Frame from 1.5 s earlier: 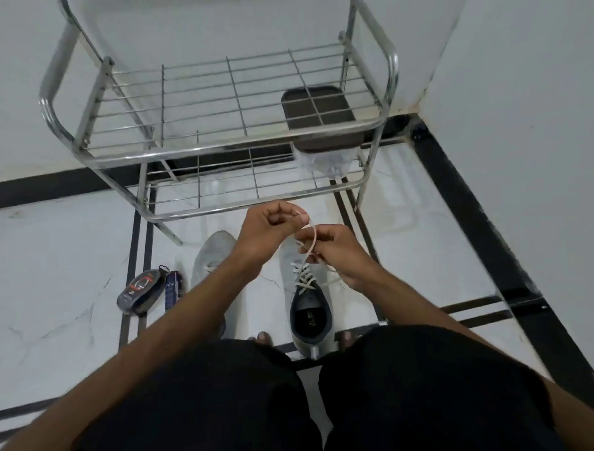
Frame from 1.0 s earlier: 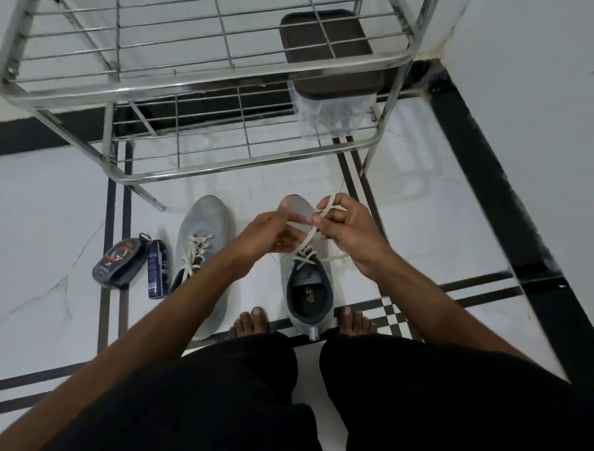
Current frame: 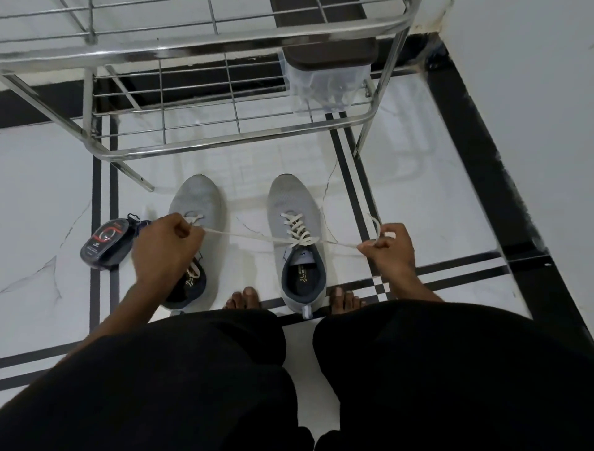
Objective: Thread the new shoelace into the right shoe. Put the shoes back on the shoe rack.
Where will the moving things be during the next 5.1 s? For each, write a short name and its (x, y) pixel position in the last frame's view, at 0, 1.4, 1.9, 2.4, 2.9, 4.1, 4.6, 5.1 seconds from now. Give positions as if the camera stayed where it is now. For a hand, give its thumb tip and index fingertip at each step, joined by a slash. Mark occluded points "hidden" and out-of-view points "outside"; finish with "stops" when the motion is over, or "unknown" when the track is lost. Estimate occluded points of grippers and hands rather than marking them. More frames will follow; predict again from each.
grey sneaker: (298, 244) (298, 244) (298, 244) (298, 244) (298, 244) (302, 244) (299, 231) (292, 236)
grey sneaker: (195, 237) (195, 237) (195, 237) (195, 237) (195, 237) (195, 238) (197, 243) (197, 258)
white shoelace: (299, 238) (301, 236) (306, 233) (304, 232) (301, 237) (299, 234) (294, 221) (285, 217)
left hand: (196, 227)/(193, 236) (270, 220)/(281, 235) (308, 226)/(305, 217) (298, 234)/(287, 220) (290, 231)/(301, 219) (216, 276)/(205, 264) (210, 301)/(205, 276) (217, 300)/(202, 286)
right hand: (357, 247)/(376, 232) (321, 220)/(322, 234) (301, 227)/(297, 234) (312, 228)/(315, 217) (312, 233)/(306, 227) (312, 288)/(322, 249) (291, 303)/(297, 265) (304, 293)/(304, 263)

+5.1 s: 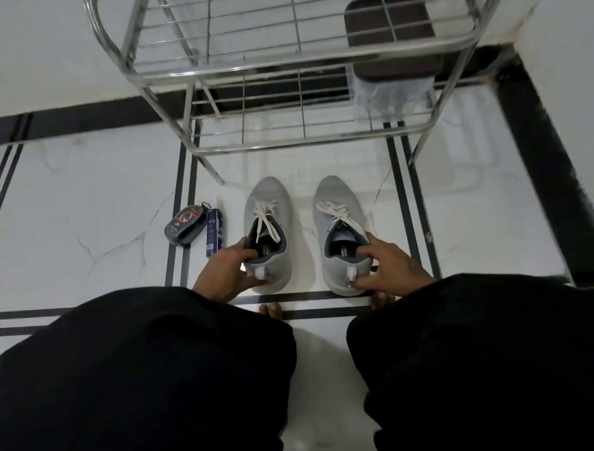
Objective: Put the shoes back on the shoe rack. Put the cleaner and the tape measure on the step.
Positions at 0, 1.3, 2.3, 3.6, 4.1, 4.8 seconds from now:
grey sneaker: (342, 232) outside outside (294, 38) stops
grey sneaker: (267, 232) outside outside hidden hidden outside
white shoelace: (338, 213) outside outside hidden hidden outside
grey and red oval tape measure: (187, 224) (187, 224) hidden (184, 214) (85, 182) hidden
dark blue spray bottle: (214, 230) (214, 230) (214, 230) (213, 225) (158, 192) hidden
left hand: (271, 279)/(258, 267) (121, 111)/(93, 55) (196, 45)/(191, 15) (189, 231)/(168, 209) (98, 190)/(82, 192) unknown
right hand: (348, 284)/(351, 259) (363, 79)/(389, 30) outside (197, 221)/(220, 214) (137, 196)/(150, 177) unknown

